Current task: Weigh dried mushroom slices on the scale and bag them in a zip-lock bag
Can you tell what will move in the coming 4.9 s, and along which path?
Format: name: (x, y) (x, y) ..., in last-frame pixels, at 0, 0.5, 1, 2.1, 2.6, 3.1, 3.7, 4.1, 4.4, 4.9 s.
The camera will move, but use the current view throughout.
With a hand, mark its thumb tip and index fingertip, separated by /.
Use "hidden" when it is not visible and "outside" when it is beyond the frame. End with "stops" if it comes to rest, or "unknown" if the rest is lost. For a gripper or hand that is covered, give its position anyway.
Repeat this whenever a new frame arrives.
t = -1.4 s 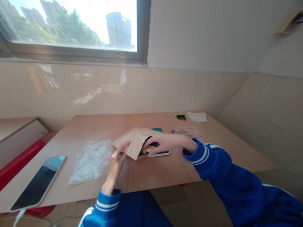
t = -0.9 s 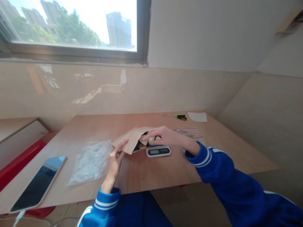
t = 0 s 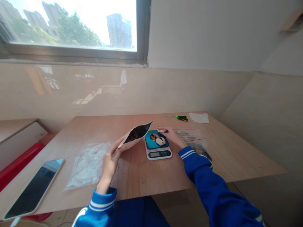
brown paper pouch with red label: (134, 137) (134, 136) (134, 137) (135, 140) (135, 140) (130, 140) (123, 127) (124, 126) (127, 128) (127, 128)
small bunch of dried mushroom slices: (162, 131) (152, 137) (150, 141) stops
left hand: (123, 146)/(123, 139) (124, 147)/(122, 140) (123, 147)/(123, 140) (128, 153)/(132, 144) (129, 153)/(132, 143) (126, 150)/(127, 141) (114, 132)/(116, 135) (116, 129)/(114, 127) (107, 142)/(104, 136) (108, 159)/(109, 153)
right hand: (159, 132)/(156, 129) (153, 135)/(150, 135) (160, 132)/(158, 134) unknown

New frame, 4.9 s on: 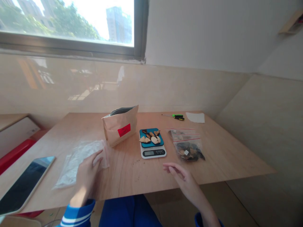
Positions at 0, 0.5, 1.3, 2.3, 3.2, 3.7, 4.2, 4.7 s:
clear zip-lock bag: (88, 161) (128, 159) (124, 159) hidden (126, 148) (127, 149) (127, 149) (133, 147)
pile of dried mushroom slices: (154, 137) (154, 137) (154, 137) (148, 132) (127, 151) (128, 152) (128, 153) (135, 151)
small bunch of dried mushroom slices: (145, 139) (145, 139) (145, 139) (145, 139) (145, 139) (147, 138) (148, 136) (137, 142)
left hand: (100, 157)/(102, 151) (131, 175)/(134, 164) (113, 161)/(113, 161) unknown
right hand: (169, 166)/(162, 167) (138, 167)/(134, 168) (150, 143)/(150, 132) (141, 135)/(140, 131) (137, 139)/(138, 126) (143, 138)/(144, 136) (145, 136)/(144, 135) (131, 128)/(129, 130)

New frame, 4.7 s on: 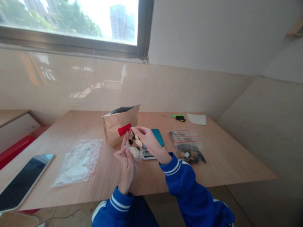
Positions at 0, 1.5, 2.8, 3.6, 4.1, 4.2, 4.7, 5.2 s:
clear zip-lock bag: (134, 148) (144, 167) (151, 175) (152, 182) (152, 184) (152, 185) (153, 184) (154, 188)
pile of dried mushroom slices: (135, 151) (144, 171) (157, 182) (159, 187) (159, 189) (160, 190) (161, 189) (163, 191)
left hand: (128, 149)/(126, 151) (130, 155)/(133, 151) (128, 163)/(129, 162) (124, 171)/(124, 171) (134, 173)/(133, 172) (132, 173)/(132, 173) (131, 173)/(131, 172) (133, 178)/(136, 172)
right hand: (132, 128)/(130, 130) (152, 159)/(147, 146) (176, 162)/(168, 162) (181, 171)/(177, 173) (174, 170)/(168, 164) (173, 170)/(168, 165) (175, 174)/(171, 175) (179, 174)/(172, 175)

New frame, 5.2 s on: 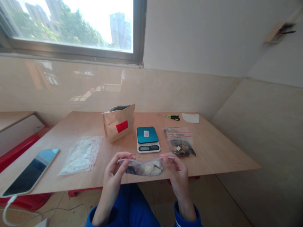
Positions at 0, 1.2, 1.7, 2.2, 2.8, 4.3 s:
clear zip-lock bag: (144, 167) (146, 172) (148, 173) (147, 173) (149, 173) (151, 171)
pile of dried mushroom slices: (151, 169) (149, 175) (153, 175) (152, 175) (151, 175) (154, 174)
left hand: (127, 159)/(130, 156) (135, 162)/(136, 164) (139, 167)/(138, 169) (138, 166)/(135, 168) (144, 167)/(145, 170) (142, 161)/(140, 176)
right hand: (164, 156)/(160, 158) (157, 161)/(155, 165) (160, 162)/(159, 167) (164, 169)/(155, 156) (154, 163)/(152, 166) (163, 158)/(157, 169)

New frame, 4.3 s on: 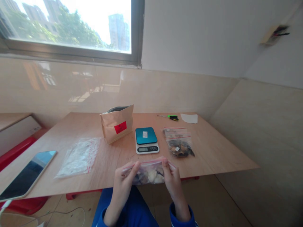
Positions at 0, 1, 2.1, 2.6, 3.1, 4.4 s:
brown paper pouch with red label: (117, 124) (117, 124) (124, 135) (122, 141) (119, 139) (121, 138)
clear zip-lock bag: (149, 173) (182, 152) stops
pile of dried mushroom slices: (152, 175) (186, 156) stops
left hand: (140, 163)/(138, 177) (125, 154)/(141, 165) (117, 132)/(119, 128) (125, 154)/(129, 143) (121, 146)/(124, 137) (110, 135)/(114, 131)
right hand: (161, 159)/(156, 171) (192, 142)/(205, 140) (125, 144)/(124, 146) unknown

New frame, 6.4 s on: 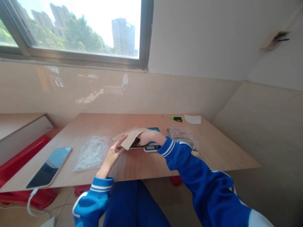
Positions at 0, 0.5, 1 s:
brown paper pouch with red label: (129, 138) (127, 137) (131, 129)
small bunch of dried mushroom slices: hidden (138, 134) (159, 133)
left hand: (127, 146)/(127, 136) (125, 141)/(126, 134) (123, 136)/(123, 133)
right hand: (133, 144)/(127, 141) (139, 139)/(133, 135) (158, 135)/(156, 131)

